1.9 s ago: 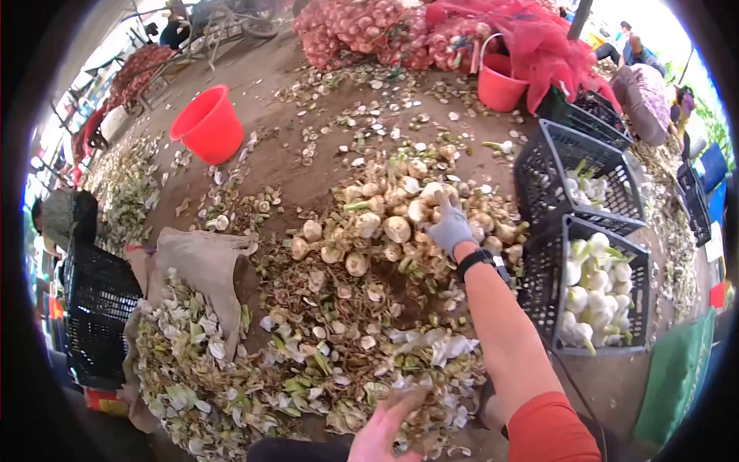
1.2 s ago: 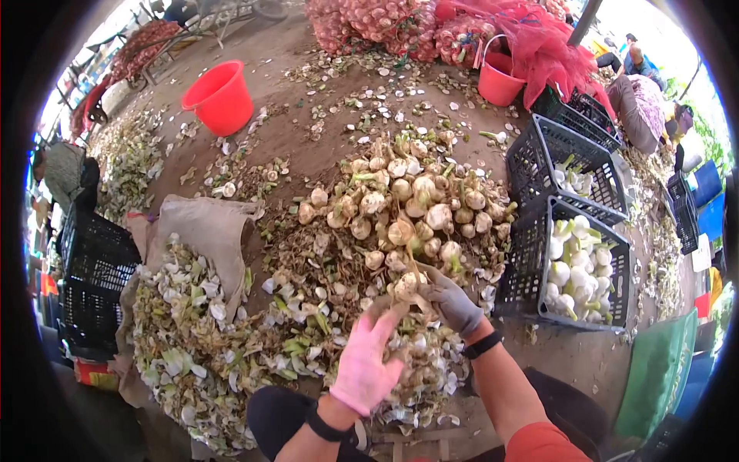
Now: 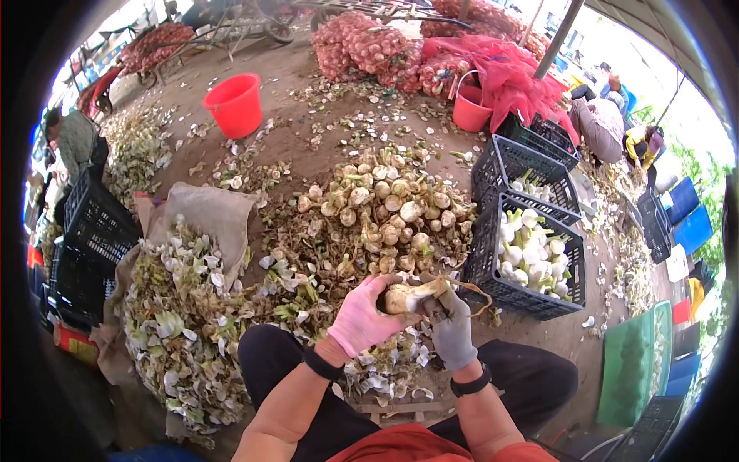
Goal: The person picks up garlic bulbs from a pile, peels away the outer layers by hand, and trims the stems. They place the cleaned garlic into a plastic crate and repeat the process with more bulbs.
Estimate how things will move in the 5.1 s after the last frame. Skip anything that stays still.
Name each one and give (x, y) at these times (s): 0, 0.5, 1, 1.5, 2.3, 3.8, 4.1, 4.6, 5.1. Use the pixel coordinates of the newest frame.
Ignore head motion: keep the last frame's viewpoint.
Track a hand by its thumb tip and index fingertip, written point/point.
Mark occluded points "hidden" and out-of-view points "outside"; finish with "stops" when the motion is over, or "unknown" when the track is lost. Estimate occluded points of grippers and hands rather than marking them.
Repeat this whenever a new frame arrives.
garlic bulb with long dry stem: (400, 299) (406, 305) (400, 304) (403, 289) (554, 277) hidden hidden hidden hidden
small garlic bulb: hidden hidden hidden hidden hidden (407, 280) (401, 277) (420, 299) (415, 297)
left hand: (416, 320)/(399, 277) (391, 279)/(398, 273) (385, 280)/(391, 268) (375, 269)/(386, 263) (402, 253)/(408, 253) (412, 300)/(400, 264) (394, 272)/(400, 266) (417, 306)/(418, 282) (417, 297)/(416, 282)
right hand: (425, 302)/(420, 281) (439, 307)/(433, 297) (407, 329)/(402, 319) (404, 313)/(403, 302) (557, 274)/(555, 268) (425, 277)/(419, 273) (419, 287)/(415, 278) (441, 274)/(440, 264) (433, 303)/(430, 286)

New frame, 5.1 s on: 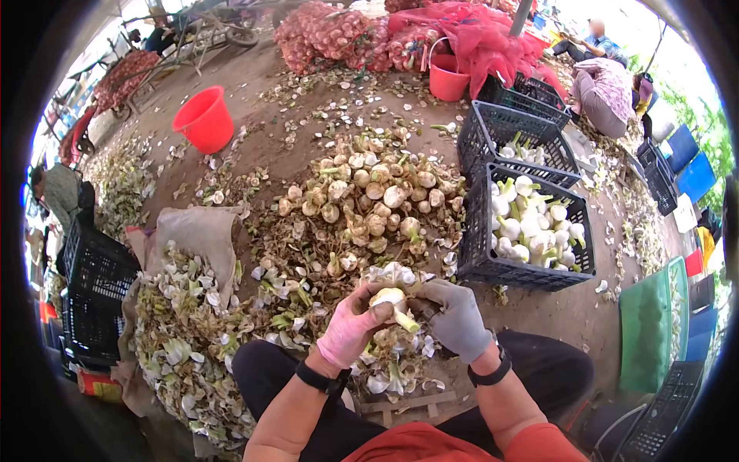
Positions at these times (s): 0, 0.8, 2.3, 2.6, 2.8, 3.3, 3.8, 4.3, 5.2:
brownish garlic bulb: hidden hidden (377, 284) (375, 294) (369, 292) (350, 295) (385, 313) (385, 309) (394, 302)
left hand: (388, 307)/(391, 285) (397, 315)/(391, 298) (377, 302)/(368, 260) (380, 314)/(368, 267) (380, 312)/(363, 265) (332, 266)/(360, 274) (382, 311)/(395, 299) (388, 311)/(392, 295) (400, 319)/(384, 268)
right hand: (412, 307)/(406, 289) (415, 323)/(415, 288) (383, 270)/(386, 251) (388, 283)/(383, 262) (385, 287)/(379, 261) (398, 302)/(373, 284) (423, 257)/(416, 243) (405, 297)/(402, 290) (407, 306)/(405, 269)

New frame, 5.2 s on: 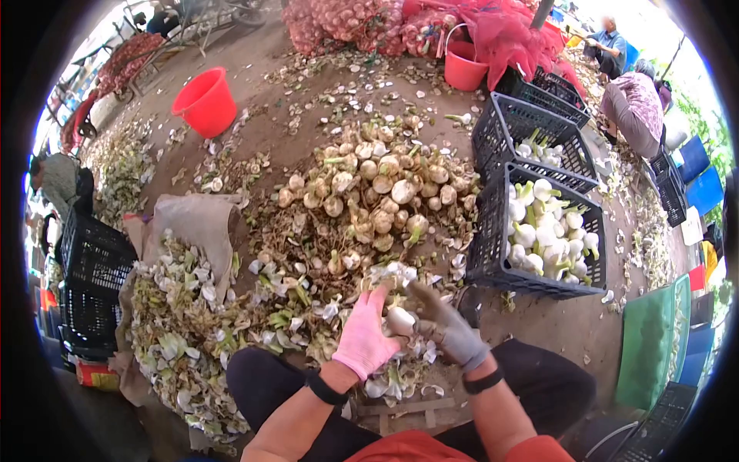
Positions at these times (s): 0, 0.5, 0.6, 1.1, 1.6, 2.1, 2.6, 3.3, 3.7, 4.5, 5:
garlic bulb with green stem: (417, 224) (417, 224) (415, 223) (380, 285) (394, 305) (381, 310) (410, 327) (387, 316) (392, 327) (393, 296) (428, 295)
left hand: (404, 337)/(390, 282) (396, 310)/(385, 273) (393, 312)/(384, 278) (384, 304)/(374, 259) (405, 329)/(386, 277) (394, 332)/(383, 288) (412, 358)/(410, 303) (402, 336)/(391, 294) (401, 345)/(402, 305) (375, 279)/(394, 265) (409, 274)/(430, 271)
right hand: (413, 327)/(413, 283) (433, 225)/(423, 209) (421, 234)/(411, 221) (399, 262)/(387, 247) (425, 299)/(419, 278) (420, 317)/(414, 302) (424, 304)/(423, 279) (410, 318)/(406, 304) (419, 326)/(416, 320) (402, 356)/(404, 347) (472, 307)/(473, 305)

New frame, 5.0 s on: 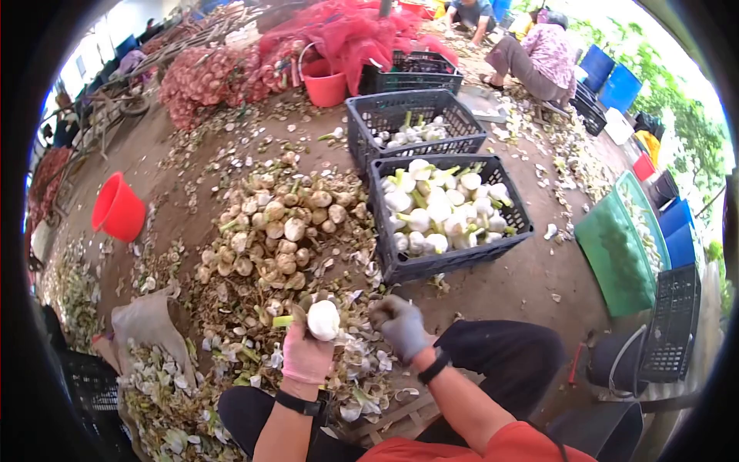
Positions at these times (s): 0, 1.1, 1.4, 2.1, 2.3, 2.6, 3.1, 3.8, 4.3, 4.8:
garlic bulb with long green stem: hidden (275, 279) (272, 328) (262, 342) (257, 361) (276, 355) (276, 343) (293, 335) hidden hidden
left hand: (293, 308)/(312, 298) (282, 332)/(266, 306) (290, 347)/(255, 312) (233, 349)/(265, 326) (219, 338)/(240, 328) (277, 354)/(265, 340) (228, 346)/(240, 326) (270, 330)/(266, 318) (295, 327)/(281, 301) (262, 318)/(260, 306)
right hand: (376, 312)/(375, 310) (284, 280)/(276, 274) (276, 307)/(272, 303) (307, 326)/(293, 322) (292, 354)/(281, 350) (302, 345)/(284, 335) (311, 409)/(306, 406) (336, 358)/(330, 327) (369, 205)/(371, 191) (284, 253)/(278, 237)

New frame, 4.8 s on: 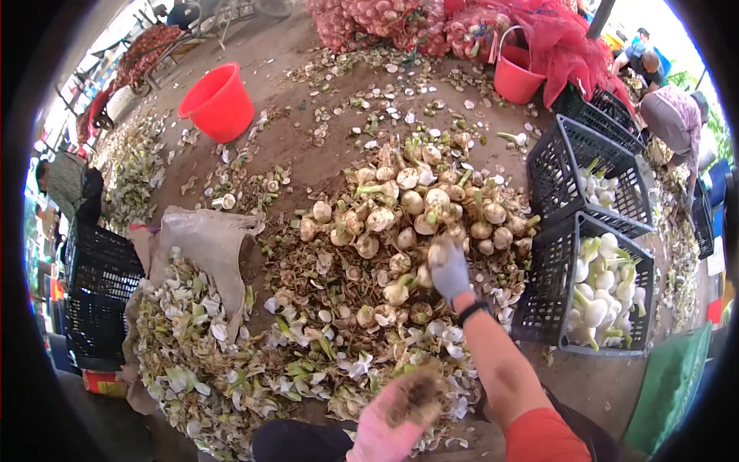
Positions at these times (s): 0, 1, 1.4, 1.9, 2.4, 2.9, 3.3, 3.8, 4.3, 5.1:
large garlic bulb with thick stem: (440, 253) (446, 455) (443, 448) (435, 454) (448, 452) (445, 425) (469, 430) hidden hidden hidden
garlic bulb with green stem: hidden hidden hidden hidden hidden hidden hidden hidden (422, 282) (444, 438)
left hand: (441, 406)/(426, 369) (454, 461)/(453, 440) outside/(438, 419) (402, 446)/(423, 405) (456, 453)/(449, 437) (418, 418)/(416, 401) (440, 426)/(439, 405) (491, 437)/(486, 402) (440, 401)/(433, 373) (451, 448)/(439, 412)
right hand: (434, 263)/(436, 240) (477, 447)/(468, 427) (488, 444)/(486, 414) (476, 460)/(469, 446) (494, 419)/(489, 411) outside/(583, 461) (478, 445)/(490, 415) (593, 297)/(609, 276) (433, 276)/(431, 263) (481, 432)/(479, 413)

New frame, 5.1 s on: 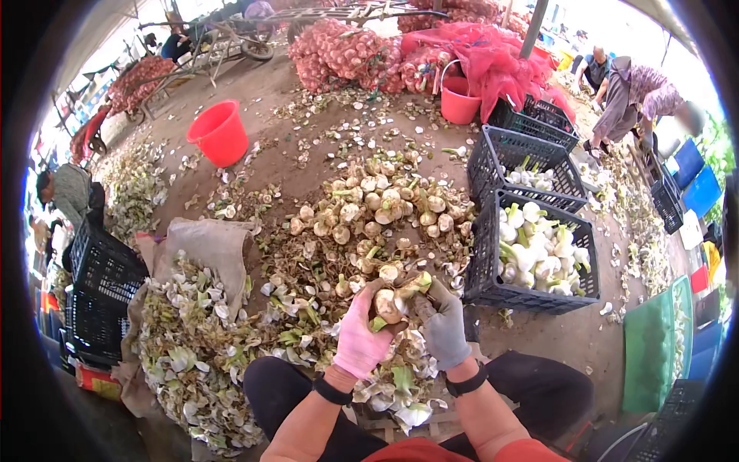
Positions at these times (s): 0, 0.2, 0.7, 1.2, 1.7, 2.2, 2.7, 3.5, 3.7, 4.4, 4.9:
garlic bulb with green stem: (390, 305) (377, 301) (385, 320) (387, 296) (399, 316) (396, 293) (415, 299) (453, 307) (550, 249) hidden hidden
garlic bulb with yellowish stem: (388, 273) (388, 273) (388, 273) (388, 273) (388, 273) (388, 273) (388, 273) (388, 273) (388, 273) (388, 294) (398, 330)
left hand: (400, 324)/(383, 283) (368, 301)/(376, 287) (384, 318)/(378, 302) (352, 287)/(356, 283) (371, 294)/(392, 290) (367, 287)/(369, 282) (392, 291)/(392, 288) (439, 326)/(436, 308) (445, 358)/(450, 352) (382, 318)/(366, 293) (404, 339)/(398, 311)
right hand: (414, 293)/(408, 279) (416, 301)/(408, 286) (414, 314)/(405, 303) (400, 379)/(382, 368) (426, 306)/(422, 294) (474, 334)/(472, 334) (435, 310)/(435, 302) (453, 317)/(454, 293) (546, 253)/(539, 242) (394, 300)/(394, 285) (402, 314)/(404, 294)

